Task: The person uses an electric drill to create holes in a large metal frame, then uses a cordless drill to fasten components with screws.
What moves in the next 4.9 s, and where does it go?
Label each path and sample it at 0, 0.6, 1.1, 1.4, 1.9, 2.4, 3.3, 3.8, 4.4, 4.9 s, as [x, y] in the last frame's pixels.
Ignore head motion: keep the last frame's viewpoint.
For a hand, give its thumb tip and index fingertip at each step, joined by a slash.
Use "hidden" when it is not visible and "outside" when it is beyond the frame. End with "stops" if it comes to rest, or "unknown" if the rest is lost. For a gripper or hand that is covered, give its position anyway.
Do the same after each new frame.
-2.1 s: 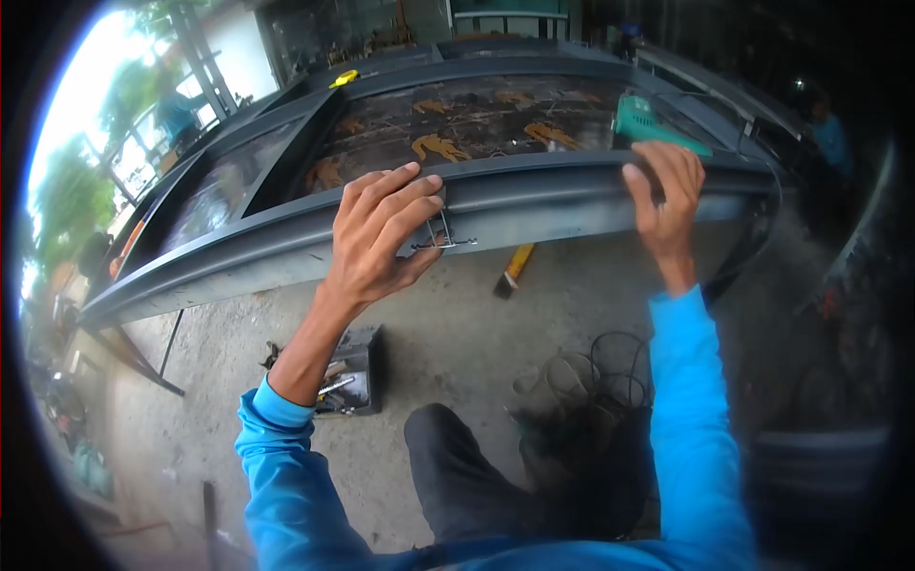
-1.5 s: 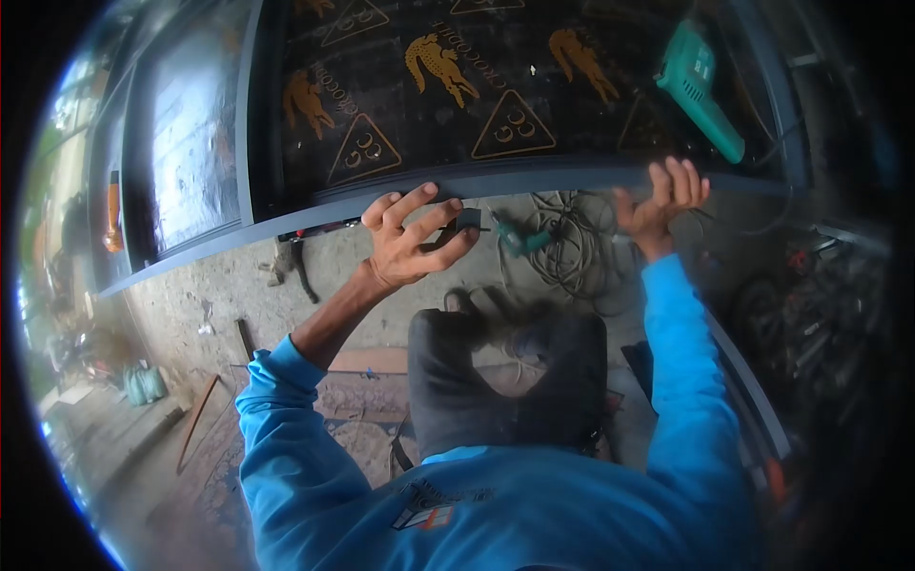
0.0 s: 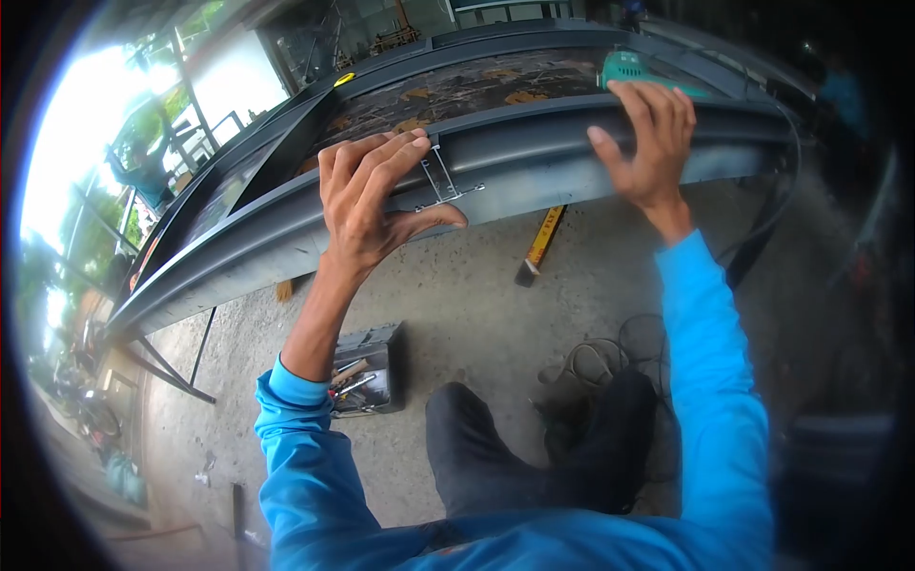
green corded electric drill with bit: [560, 425] [560, 425] [560, 425] [560, 425] [560, 425] [557, 423] [560, 393] [682, 403] [536, 391] [526, 389]
left hand: [450, 207]/[427, 145] [432, 198]/[418, 133] [438, 196]/[418, 134] [441, 199]/[417, 134] [450, 198]/[430, 126] [430, 204]/[410, 152] [448, 181]/[428, 122] [455, 196]/[426, 133] stops
right hand: [590, 130]/[611, 84] [596, 123]/[613, 83] [595, 123]/[610, 86] [597, 125]/[613, 87] [601, 127]/[613, 89] [559, 400]/[583, 382] [564, 412]/[563, 377] [647, 463]/[669, 424] [628, 439]/[639, 401] [553, 454]/[593, 406]

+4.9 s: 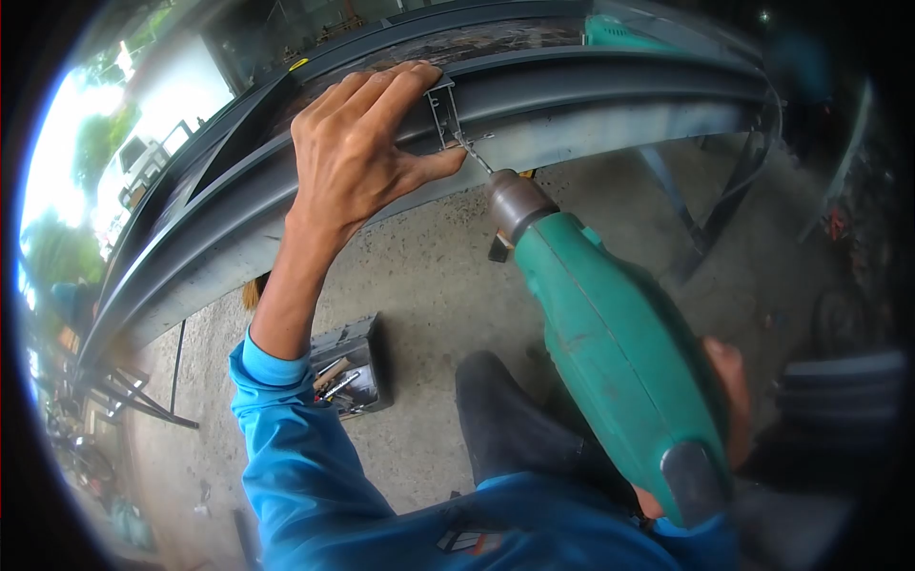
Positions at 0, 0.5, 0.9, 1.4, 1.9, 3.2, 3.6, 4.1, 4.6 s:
green corded electric drill with bit: [618, 350] [625, 343] [605, 338] [577, 315] [527, 323] [515, 337] [526, 335] [519, 336] [517, 335]
right hand: [634, 422]/[659, 361] [654, 413]/[665, 358] [657, 414]/[664, 352] [594, 457]/[654, 309] [555, 447]/[628, 299] [555, 425]/[620, 294] [548, 414]/[625, 288] [536, 415]/[617, 287] [530, 406]/[613, 283]

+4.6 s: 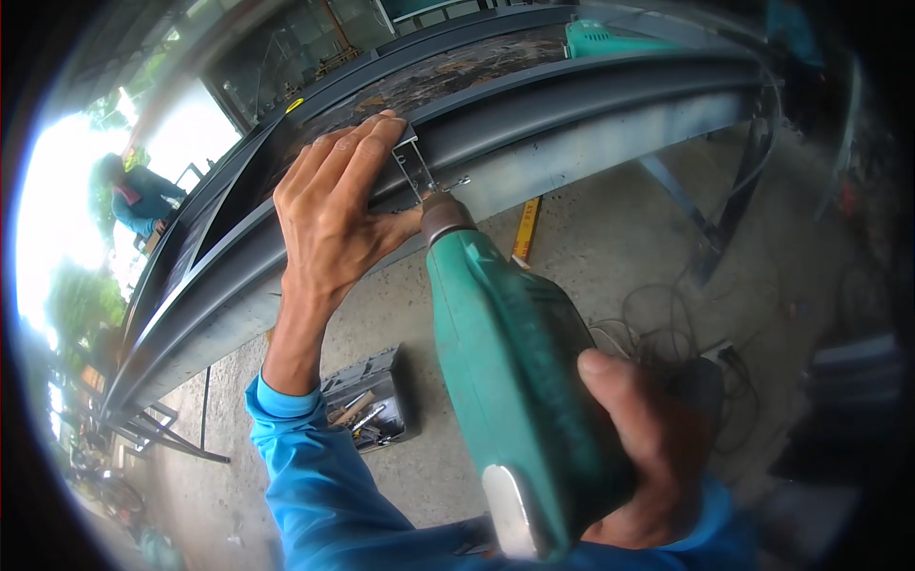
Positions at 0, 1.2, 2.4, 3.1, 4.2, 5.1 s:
green corded electric drill with bit: [519, 378] [539, 367] [523, 368] [529, 368] [522, 369] [527, 360]
right hand: [514, 466]/[588, 353] [608, 395]/[609, 340] [554, 451]/[594, 344] [562, 442]/[608, 364] [550, 449]/[593, 349] [549, 481]/[581, 350]

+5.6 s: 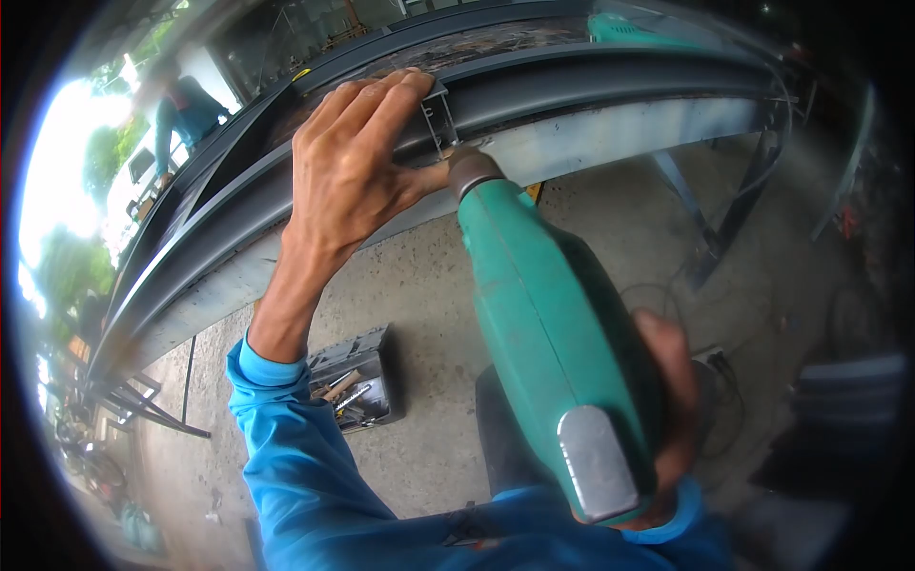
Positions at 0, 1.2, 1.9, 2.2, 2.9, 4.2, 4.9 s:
green corded electric drill with bit: [555, 331] [595, 361] [599, 376] [602, 388] [599, 375] [581, 390] [553, 386]
left hand: [462, 174]/[424, 78] [446, 159]/[424, 75] [454, 163]/[421, 75] [440, 153]/[423, 73] [428, 154]/[421, 76] [431, 147]/[422, 72] [432, 142]/[424, 74]
right hand: [540, 523]/[601, 331] [599, 478]/[656, 398] unknown

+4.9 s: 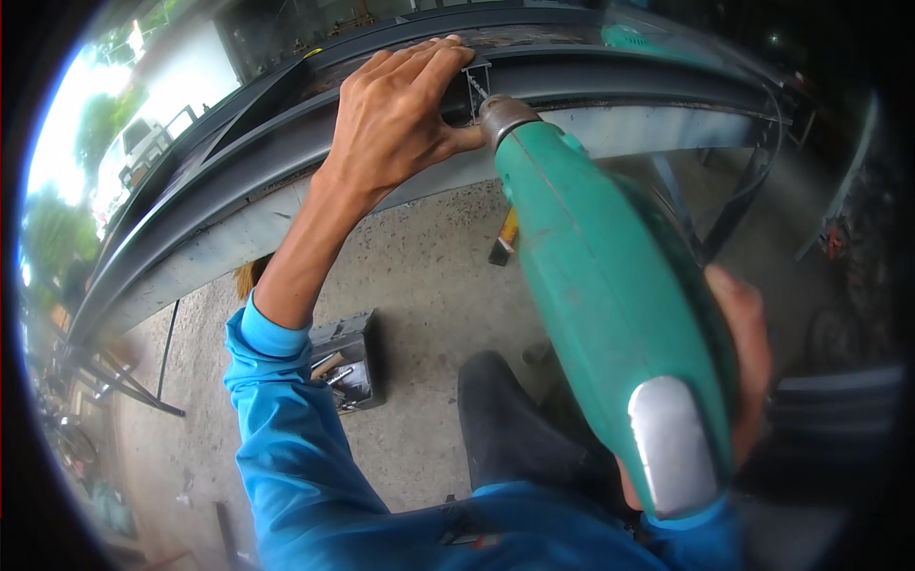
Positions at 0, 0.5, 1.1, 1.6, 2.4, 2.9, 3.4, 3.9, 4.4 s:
green corded electric drill with bit: [608, 293] [597, 254] [585, 237] [584, 245] [582, 250] [577, 236] [645, 290] [655, 280] [615, 253]
left hand: [464, 114]/[471, 49] [465, 118]/[466, 53] [474, 120]/[467, 52] [450, 123]/[468, 54] [473, 125]/[465, 53] [477, 125]/[465, 54] [481, 128]/[466, 52] [377, 40]/[366, 41] [504, 127]/[415, 56]
right hand: [665, 386]/[705, 270] [611, 375]/[685, 230] [595, 378]/[662, 221] [590, 343]/[643, 229] [608, 285]/[632, 224] [604, 351]/[663, 209] [733, 441]/[722, 283] [659, 383]/[704, 262] [630, 359]/[678, 231]

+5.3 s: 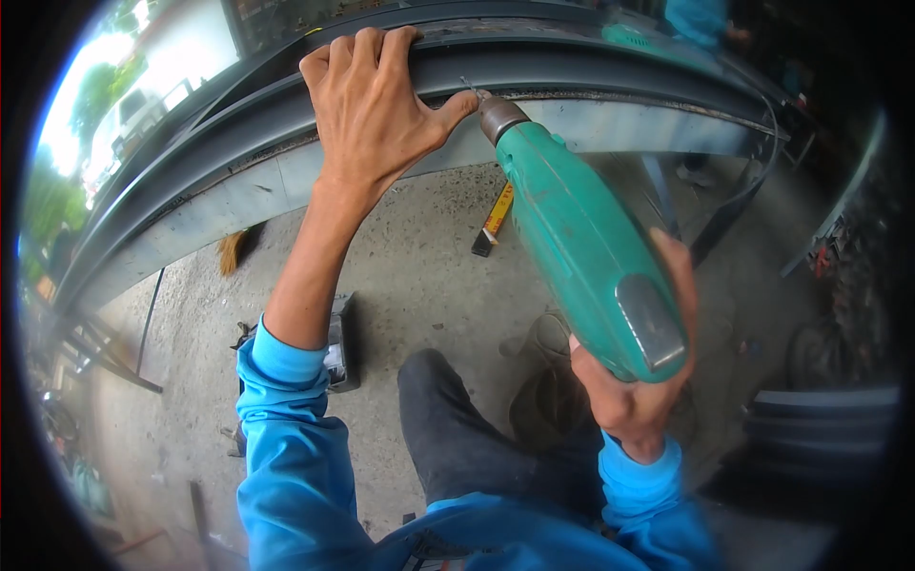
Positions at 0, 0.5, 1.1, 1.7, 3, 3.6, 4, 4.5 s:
green corded electric drill with bit: [589, 246] [540, 251] [517, 266] [525, 253] [551, 250] [522, 263] [546, 256] [534, 262]
left hand: [476, 105]/[412, 35] [439, 122]/[363, 74] [437, 113]/[362, 74] [433, 113]/[364, 79] [435, 112]/[369, 76] [429, 110]/[366, 80] [436, 113]/[368, 70] [435, 110]/[369, 80]
right hand: [594, 357]/[650, 238] [540, 412]/[613, 238] [566, 339]/[566, 230] [560, 327]/[587, 186] [549, 350]/[619, 237] [575, 338]/[577, 226] [578, 313]/[611, 212] [580, 332]/[591, 224]

